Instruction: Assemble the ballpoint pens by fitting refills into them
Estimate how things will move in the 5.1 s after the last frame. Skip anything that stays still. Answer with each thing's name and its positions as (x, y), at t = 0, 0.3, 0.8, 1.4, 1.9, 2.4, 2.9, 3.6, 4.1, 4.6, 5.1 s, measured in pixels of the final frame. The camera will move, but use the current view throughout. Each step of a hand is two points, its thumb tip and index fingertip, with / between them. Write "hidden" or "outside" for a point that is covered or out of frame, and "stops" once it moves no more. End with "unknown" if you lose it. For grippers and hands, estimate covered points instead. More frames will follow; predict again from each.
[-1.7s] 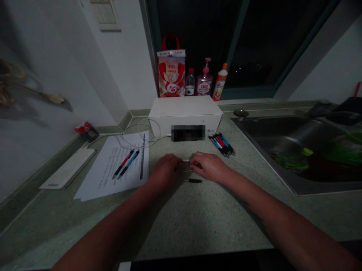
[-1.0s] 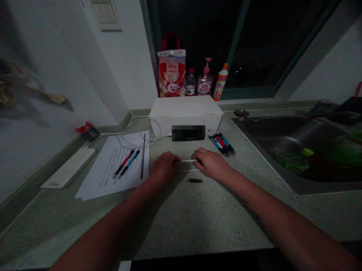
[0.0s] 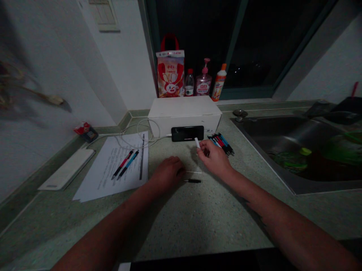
white pen barrel: (199, 146) (200, 145) (198, 149) (192, 153) (196, 147) (195, 147) (193, 151) (190, 160) (188, 162) (188, 161) (190, 158)
thin pen refill: (192, 172) (191, 172) (186, 159) (183, 155) (187, 143) (186, 143) (182, 151) hidden hidden hidden hidden
black pen grip with tip: (193, 181) (193, 181) (193, 181) (193, 181) (193, 181) (193, 176) (174, 154) (179, 162) (178, 163) (178, 164) (181, 158)
left hand: (183, 171)/(183, 173) (180, 168)/(181, 171) (175, 162)/(180, 160) (171, 160)/(179, 156) (178, 159)/(178, 146) (191, 178)/(192, 177) (173, 156)/(177, 152) (179, 164)/(184, 161) (179, 165)/(184, 164) (181, 166)/(184, 164) (178, 158)/(179, 160)
right hand: (198, 150)/(198, 147) (201, 149)/(200, 147) (201, 152)/(200, 151) (197, 154)/(195, 154) (200, 153)/(193, 145) (200, 152)/(192, 145) (200, 155)/(190, 151) (190, 163)/(185, 161) (188, 162)/(185, 163) (186, 164)/(186, 166) (188, 160)/(186, 161)

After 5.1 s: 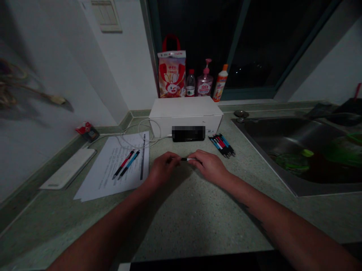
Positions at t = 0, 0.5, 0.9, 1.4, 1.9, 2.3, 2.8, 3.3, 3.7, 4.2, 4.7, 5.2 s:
white pen barrel: (191, 159) (191, 159) (191, 158) (191, 159) (190, 160) (191, 158) (189, 156) (194, 157) (193, 157) (194, 153) (193, 154) (207, 136)
black pen grip with tip: (182, 159) (181, 159) (181, 158) (181, 158) (181, 159) (179, 157) (178, 155) (190, 169) (190, 169) (191, 165) (190, 166) hidden
left hand: (179, 159)/(179, 160) (178, 158)/(179, 160) (178, 159)/(178, 159) (179, 160)/(179, 160) (179, 161)/(180, 160) (178, 158)/(178, 157) (176, 157)/(176, 156) (190, 178)/(190, 177) (188, 178)/(190, 178) (187, 175)/(191, 173) (187, 177)/(191, 174) (186, 172)/(190, 166)
right hand: (189, 161)/(187, 161) (190, 160)/(188, 161) (190, 160)/(188, 160) (190, 161)/(188, 161) (190, 161)/(187, 163) (190, 160)/(189, 160) (192, 156)/(191, 155) (195, 150)/(197, 143) (195, 150)/(196, 144) (191, 155)/(194, 137) (190, 156)/(191, 140) (210, 142)/(205, 134)

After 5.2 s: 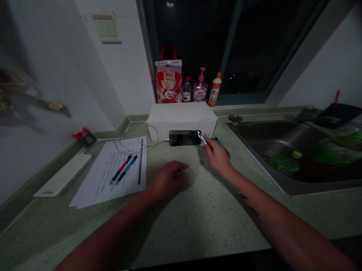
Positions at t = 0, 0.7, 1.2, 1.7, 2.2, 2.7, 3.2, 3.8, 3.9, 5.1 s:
white pen barrel: (203, 140) (218, 141) (220, 143) (222, 145) stops
blue pen barrel: (128, 166) (128, 166) (143, 161) (156, 156) (183, 161) (184, 161) (186, 164) stops
black pen grip with tip: (120, 178) (120, 178) (140, 173) (158, 168) (173, 164) (172, 163) (173, 166) stops
left hand: (183, 176)/(188, 169) (177, 167)/(180, 163) (133, 159)/(131, 159) (155, 158)/(156, 156) (174, 166)/(178, 164) (173, 164)/(178, 163) (176, 165)/(180, 163) (178, 168)/(183, 165) stops
right hand: (206, 146)/(201, 138) (212, 146)/(215, 140) (209, 149)/(212, 142) (198, 152)/(193, 147) (190, 161)/(188, 161) (190, 160)/(188, 161) (189, 160)/(188, 167) (187, 165)/(186, 167) (187, 166)/(185, 165) (187, 166)/(185, 169)

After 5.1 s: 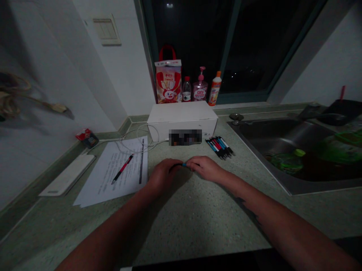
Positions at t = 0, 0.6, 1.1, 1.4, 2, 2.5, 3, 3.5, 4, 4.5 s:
blue pen barrel: (188, 164) (196, 151) (190, 154) (185, 162) (186, 159) (192, 151) (186, 164) stops
thin pen refill: hidden (179, 158) (192, 177) (192, 182) (192, 182) (192, 182) (192, 182) (193, 185) (187, 168) (186, 164)
black pen grip with tip: (176, 166) (170, 162) (178, 177) (180, 183) (180, 183) (180, 183) (180, 183) (181, 184) (177, 170) (172, 167)
left hand: (178, 167)/(183, 165) (171, 164)/(176, 161) (182, 175)/(184, 171) (179, 162)/(182, 163) (177, 163)/(180, 159) (179, 170)/(182, 171) (179, 171)/(180, 171) (184, 186)/(183, 185) (179, 172)/(181, 169) (175, 166)/(178, 167)
right hand: (187, 166)/(186, 169) (196, 153)/(194, 151) (195, 156)/(186, 154) (188, 164)/(183, 163) (191, 159)/(188, 157) (193, 155)/(193, 154) (193, 164)/(190, 163) (190, 163)/(188, 164) (186, 169)/(184, 170) (190, 163)/(189, 165)

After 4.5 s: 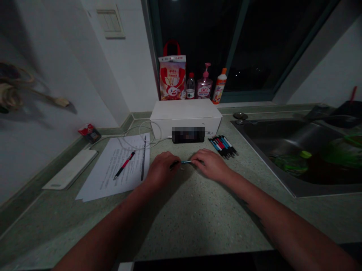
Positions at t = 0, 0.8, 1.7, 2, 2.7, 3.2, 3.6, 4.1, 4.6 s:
thin pen refill: (188, 162) (189, 174) stops
black pen grip with tip: (175, 164) (175, 159) (185, 160) (185, 161) (186, 162) (187, 161) (187, 162) (189, 161) (189, 160)
left hand: (178, 163)/(180, 164) (180, 165)/(178, 158) (180, 162)/(181, 167) (180, 163)/(182, 164) (180, 163)/(183, 169) (182, 161)/(182, 172) (182, 164)/(183, 169) (182, 164)/(183, 167) (181, 162)/(184, 164)
right hand: (193, 161)/(191, 163) (189, 170)/(185, 163) (190, 161)/(190, 161) stops

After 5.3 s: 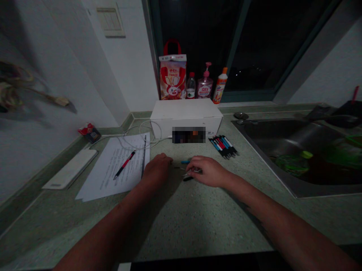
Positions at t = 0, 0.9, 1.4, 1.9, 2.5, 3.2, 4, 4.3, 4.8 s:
black pen grip with tip: (189, 178) (190, 163) (189, 161) (186, 161) (186, 160) (186, 163) (194, 182) stops
left hand: (167, 164)/(173, 164) (182, 165)/(183, 165) (181, 164)/(183, 164) (182, 163)/(183, 162) (182, 162)/(182, 162) (182, 165)/(183, 165) (177, 168)/(179, 171) (178, 166)/(181, 168) (178, 165)/(182, 168)
right hand: (190, 173)/(187, 173) (191, 167)/(190, 164) (190, 166)/(187, 160) (190, 162)/(188, 163) (190, 162)/(189, 163) (190, 162)/(190, 166) (196, 170)/(195, 171) (196, 168)/(195, 168) (196, 167)/(195, 168)

